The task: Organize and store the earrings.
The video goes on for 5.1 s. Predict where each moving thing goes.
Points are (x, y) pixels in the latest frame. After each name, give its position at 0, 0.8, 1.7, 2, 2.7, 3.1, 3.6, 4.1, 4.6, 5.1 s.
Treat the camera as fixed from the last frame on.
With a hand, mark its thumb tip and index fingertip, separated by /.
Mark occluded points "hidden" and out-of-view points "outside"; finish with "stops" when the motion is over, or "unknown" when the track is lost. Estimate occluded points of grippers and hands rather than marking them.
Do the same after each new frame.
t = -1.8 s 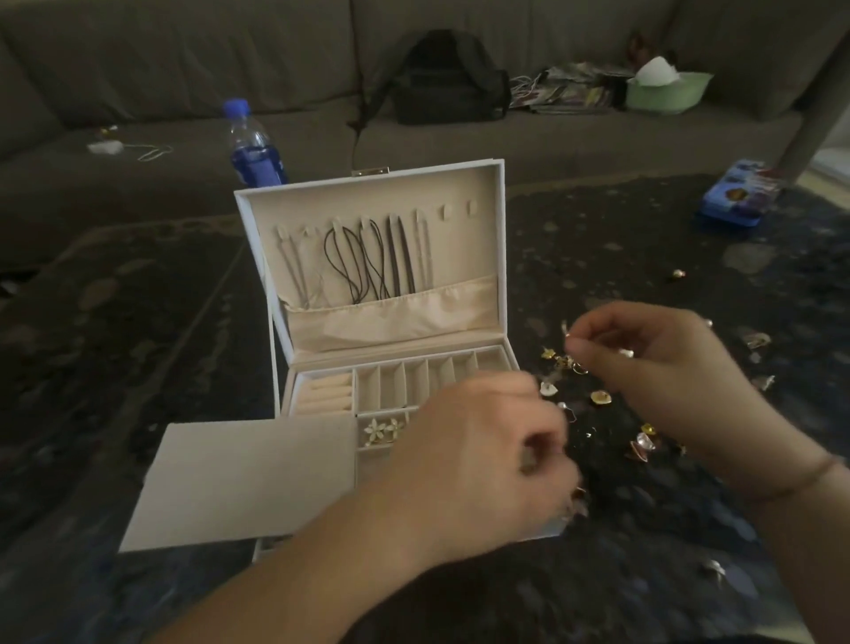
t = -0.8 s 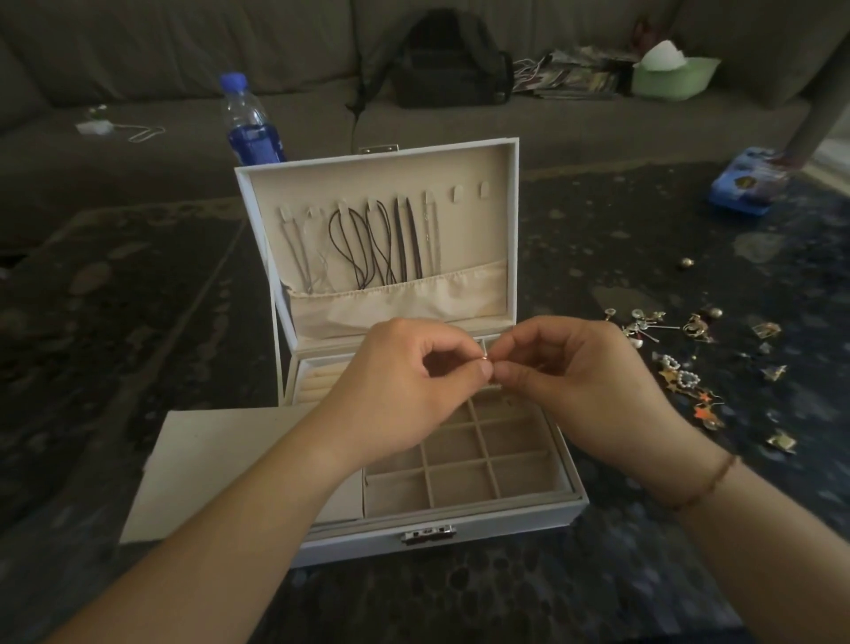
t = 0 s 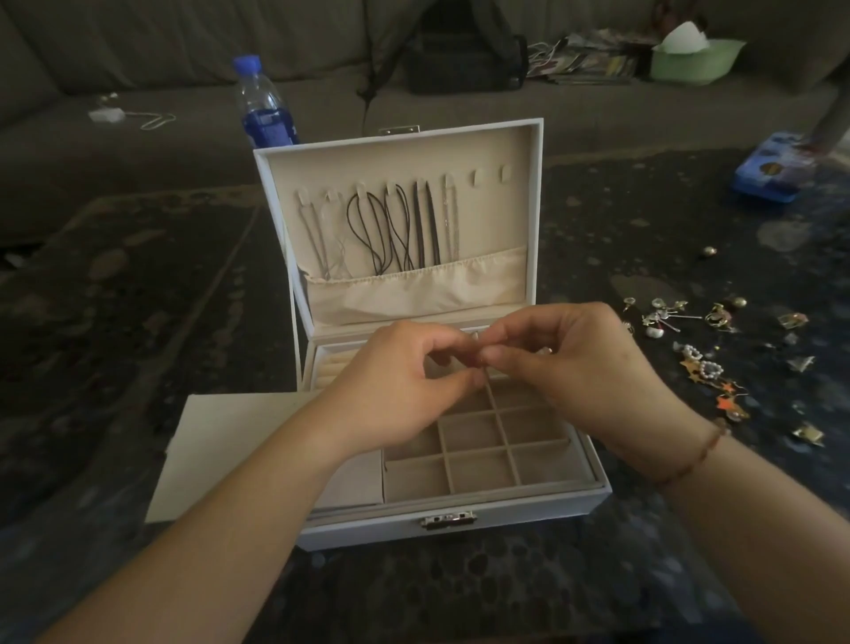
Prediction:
small gold drop earring: (477, 340) (447, 405) (459, 401) (459, 401) hidden hidden hidden hidden hidden hidden
small gold drop earring: (470, 348) hidden (446, 402) (449, 402) hidden hidden hidden hidden hidden hidden
pearl heart outline earring: (711, 369) (711, 369) (711, 369) (711, 369) (711, 369) (711, 369) (711, 369) (730, 373) (776, 388) (772, 387)
left hand: (485, 372)/(496, 364) (414, 357)/(449, 338) (449, 383)/(477, 367) (443, 388)/(449, 378) (436, 395)/(456, 394) (544, 366)/(552, 368) (648, 339)/(675, 316) (708, 355)/(705, 333) (682, 320)/(682, 310) (625, 310)/(644, 304)
right hand: (482, 354)/(479, 345) (446, 386)/(429, 364) (497, 357)/(463, 343) (477, 384)/(465, 381) (492, 381)/(464, 388) (601, 336)/(575, 329) (750, 364)/(741, 361) (725, 367)/(732, 367) (779, 368)/(771, 367) (780, 357)/(774, 343)

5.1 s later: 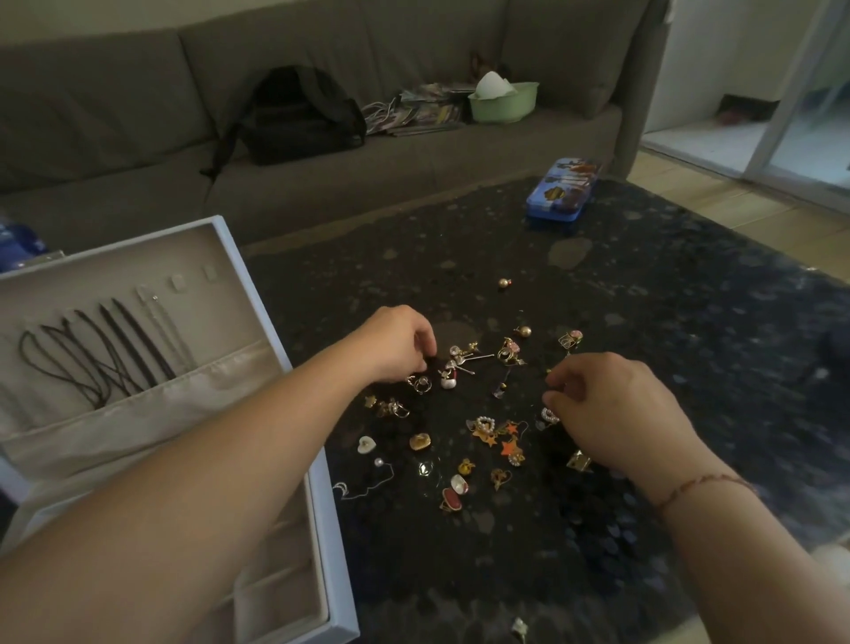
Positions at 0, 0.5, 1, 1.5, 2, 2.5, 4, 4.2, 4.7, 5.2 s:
orange star dangle earring: (510, 430) (510, 430) (510, 430) (510, 430) (510, 430) (510, 430) (513, 432) (547, 410) (551, 399) (490, 411)
orange star dangle earring: (510, 449) (510, 449) (510, 449) (510, 449) (510, 449) (510, 449) (510, 449) (510, 449) (511, 447) (474, 412)
silver moon and pearl chain earring: (368, 487) (368, 487) (368, 487) (368, 487) (366, 486) hidden (420, 614) stops
left hand: (424, 362)/(439, 352) (427, 364)/(452, 351) (405, 387)/(422, 370) (382, 367)/(405, 360) (381, 462)/(388, 445) (389, 483)/(404, 492) (477, 424)/(485, 407) (474, 423)/(478, 417) (512, 435)/(507, 431) (465, 386)/(472, 373)
right hand: (544, 386)/(542, 371) (537, 384)/(534, 367) (530, 385)/(527, 368) (530, 386)/(527, 369) (528, 383)/(524, 369) (612, 365)/(611, 360) (544, 401)/(543, 402) (553, 386)/(552, 389) (557, 365)/(555, 369) (494, 354)/(491, 362)

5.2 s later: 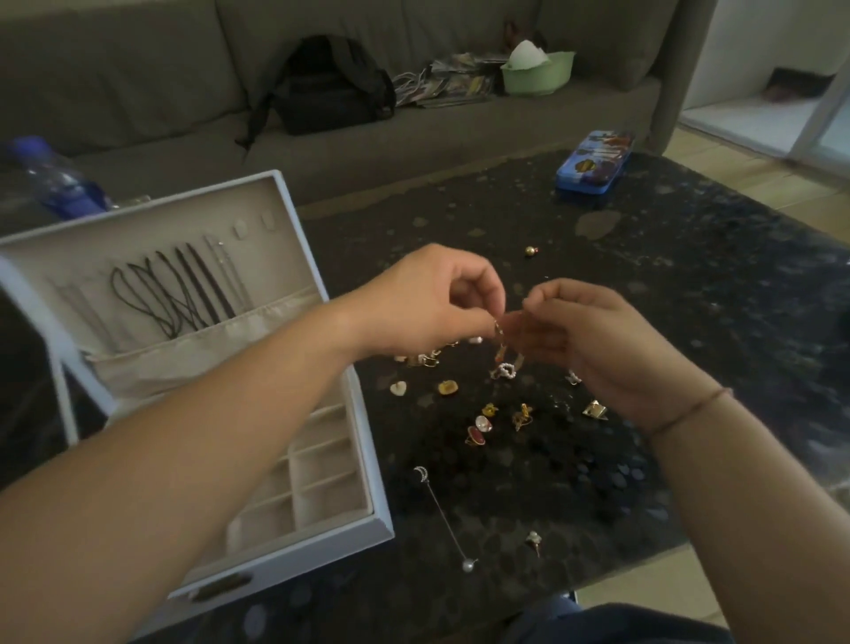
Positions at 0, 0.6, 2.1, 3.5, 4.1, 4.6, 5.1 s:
orange star dangle earring: (515, 356) (328, 414) (317, 433) (324, 431) stops
orange star dangle earring: (501, 353) (347, 458) hidden (312, 434) stops
left hand: (494, 330)/(501, 318) (295, 349)/(304, 348) (148, 564)/(210, 509) (279, 578)/(292, 540) (383, 515)/(360, 522) (497, 370)/(488, 362) (530, 344)/(522, 338)
right hand: (521, 305)/(519, 311) (327, 329)/(282, 384) (323, 419)/(289, 429) (340, 465)/(303, 433) (605, 358)/(581, 315) (631, 369)/(611, 362) (572, 339)/(566, 308)

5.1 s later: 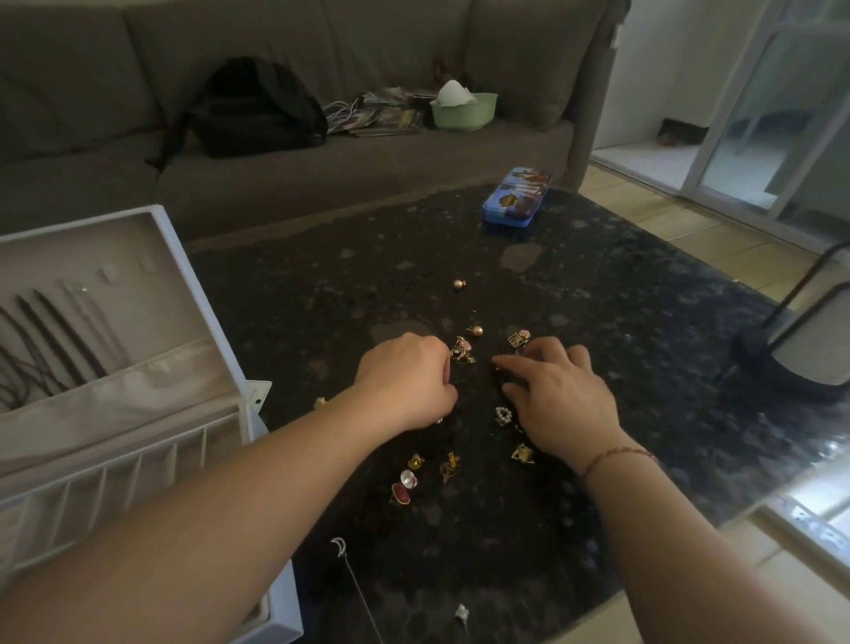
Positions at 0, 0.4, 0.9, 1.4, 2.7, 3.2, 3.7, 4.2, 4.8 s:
dark bead drop earring: (445, 387) (442, 386) (357, 378) (146, 459) hidden outside hidden hidden hidden
dark bead drop earring: (499, 372) (458, 373) (390, 374) (149, 463) hidden hidden hidden hidden hidden
left hand: (458, 384)/(450, 378) (443, 380)/(443, 381) (360, 367)/(362, 372) (148, 452)/(128, 472) outside outside (150, 603)/(132, 618) (353, 387)/(364, 364) (384, 366)/(386, 347)
right hand: (500, 378)/(493, 345) (506, 377)/(500, 369) (429, 337)/(409, 340) (211, 385)/(122, 426) outside (22, 588)/outside (325, 527)/(321, 500) (339, 551)/(314, 531) (492, 416)/(491, 401)

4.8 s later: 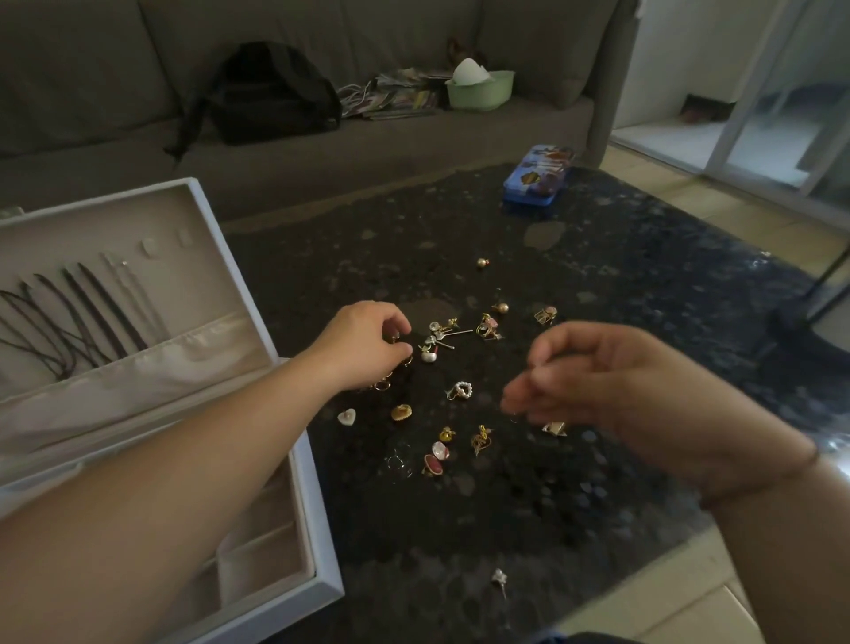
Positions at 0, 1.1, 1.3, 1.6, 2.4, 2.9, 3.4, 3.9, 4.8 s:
silver moon and pearl chain earring: hidden (621, 357) (631, 335) (619, 358) (609, 362) (604, 364) (600, 363) stops
long gold dangle earring: (373, 388) (373, 388) (373, 388) (373, 388) (373, 388) (373, 388) hidden hidden (368, 368)
left hand: (411, 343)/(413, 324) (442, 415)/(467, 358) (415, 420)/(450, 357) (377, 407)/(407, 354) (382, 390)/(404, 369) (364, 372)/(397, 358) (371, 410)/(383, 396) (380, 392)/(382, 389) (361, 351)/(365, 355)
right hand: (532, 382)/(529, 369) (643, 296)/(647, 292) (642, 295)/(649, 291) (638, 297)/(642, 293) (627, 301)/(635, 297) (623, 300)/(631, 298) (626, 298)/(628, 294) (618, 301)/(625, 298) (617, 300)/(626, 292)

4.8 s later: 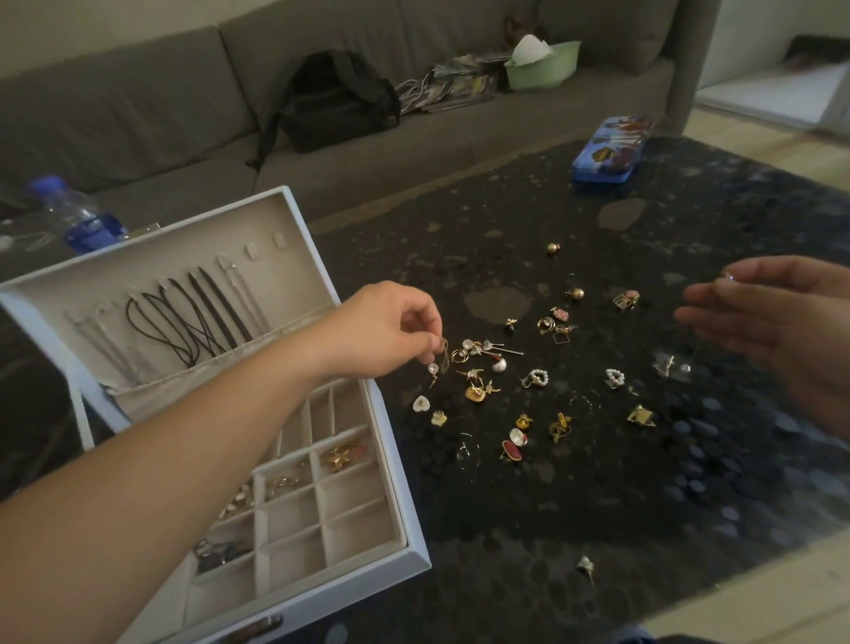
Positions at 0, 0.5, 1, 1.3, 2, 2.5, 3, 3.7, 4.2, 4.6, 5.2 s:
silver moon and pearl chain earring: (692, 345) (688, 338) (688, 339) (690, 347) (688, 349) (686, 353) (681, 344) (520, 455) (525, 481) (519, 477) (509, 470)
long gold dangle earring: (444, 356) (449, 340) (451, 367) (454, 390) (461, 436) (450, 422) (474, 399) (481, 386) (484, 398) (484, 397) (469, 360)
left hand: (436, 340)/(441, 343) (443, 333)/(441, 322) (451, 379)/(465, 353) (469, 406)/(461, 396) (454, 425)/(456, 416) (430, 398)/(440, 400) (458, 405)/(471, 382) (467, 382)/(482, 375) (473, 369)/(469, 373) (472, 400)/(482, 392) (454, 330)/(455, 336)
right hand: (717, 278)/(727, 269) (706, 275)/(724, 269) (728, 286)/(721, 268) (706, 275)/(720, 269) (706, 279)/(719, 273) (703, 279)/(716, 274) (689, 282)/(699, 274) (479, 413)/(476, 419) (465, 436)/(491, 449) (488, 421)/(482, 391) (551, 315)/(466, 421)

